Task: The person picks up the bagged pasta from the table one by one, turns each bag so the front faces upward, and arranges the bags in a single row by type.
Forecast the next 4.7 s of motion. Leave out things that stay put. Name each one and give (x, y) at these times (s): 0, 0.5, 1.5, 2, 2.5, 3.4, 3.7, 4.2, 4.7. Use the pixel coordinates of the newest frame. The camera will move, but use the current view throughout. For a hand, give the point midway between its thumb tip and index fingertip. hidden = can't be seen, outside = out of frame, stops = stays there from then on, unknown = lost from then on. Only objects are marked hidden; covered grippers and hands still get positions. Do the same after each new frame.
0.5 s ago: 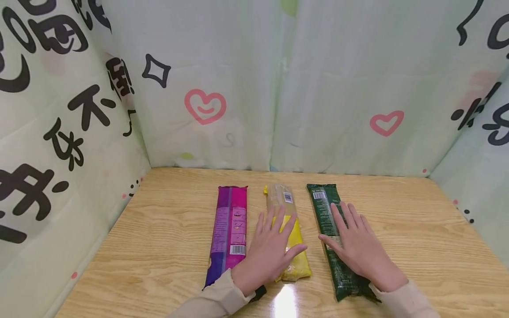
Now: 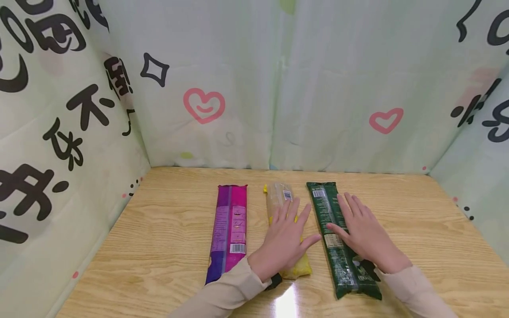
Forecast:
left hand: (320, 217) (328, 212) (329, 203) (326, 200) (323, 199) (327, 204) stops
right hand: (337, 209) (340, 202) (345, 203) (345, 207) (348, 214) (347, 223) (347, 222) (352, 225) (353, 226)

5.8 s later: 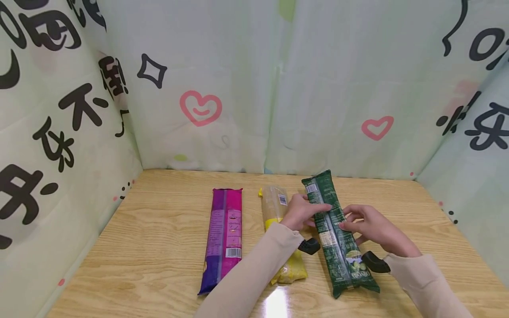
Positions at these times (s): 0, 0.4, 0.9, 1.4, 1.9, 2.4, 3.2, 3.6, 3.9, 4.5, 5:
green and red spaghetti bag: (335, 233) (335, 233) (333, 233) (333, 233) (331, 231) (333, 229) (336, 227) (339, 222) (339, 221) (336, 223) (333, 224)
left hand: (328, 201) (332, 200) (331, 199) (327, 199) (326, 197) (329, 195) (332, 194) (327, 189) (329, 189) (332, 191) (332, 194)

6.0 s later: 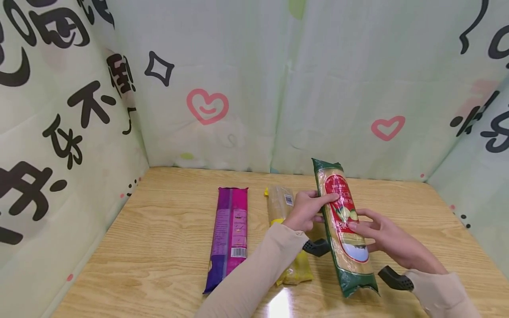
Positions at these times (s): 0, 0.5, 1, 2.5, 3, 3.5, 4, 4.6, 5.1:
green and red spaghetti bag: (342, 225) (345, 224) (346, 225) (352, 234) (356, 240) stops
left hand: (337, 192) (335, 190) (332, 192) (340, 206) (345, 213) (342, 208) (335, 206) (318, 201) (293, 198)
right hand: (356, 216) (357, 215) (357, 215) (366, 225) (370, 229) (376, 227) (365, 222) (345, 216) (334, 218)

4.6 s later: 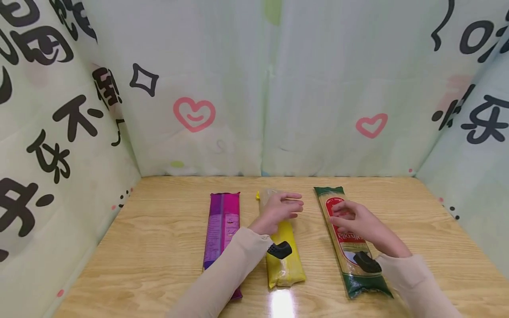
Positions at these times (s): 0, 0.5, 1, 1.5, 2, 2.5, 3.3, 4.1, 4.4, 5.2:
left hand: (308, 201) (284, 199) (271, 201) (268, 204) (269, 205) (271, 207) (272, 208) (273, 208) (272, 206) (272, 200)
right hand: (335, 214) (324, 217) (313, 221) (302, 224) (295, 227) (294, 229) (294, 231) (296, 229) (297, 226) (297, 220)

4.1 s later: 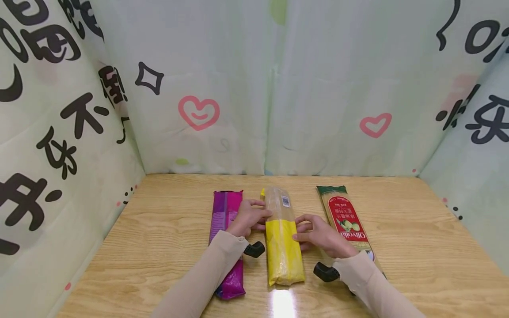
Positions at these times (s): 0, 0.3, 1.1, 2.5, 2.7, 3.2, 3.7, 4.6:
yellow and clear noodle bag: (282, 234) (283, 232) (285, 229) (284, 225) (283, 223) (283, 221) (284, 220) (288, 214)
left hand: (276, 206) (275, 205) (274, 198) (280, 196) (278, 193) (279, 192) (280, 192) (272, 186)
right hand: (299, 228) (299, 225) (300, 218) (295, 216) (296, 214) (293, 217) (292, 216) (295, 211)

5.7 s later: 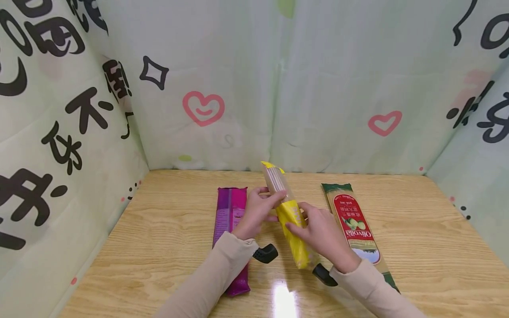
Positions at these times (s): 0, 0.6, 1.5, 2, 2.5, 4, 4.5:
left hand: (284, 189) (283, 190) (281, 189) (282, 188) (281, 186) (284, 195) (286, 199)

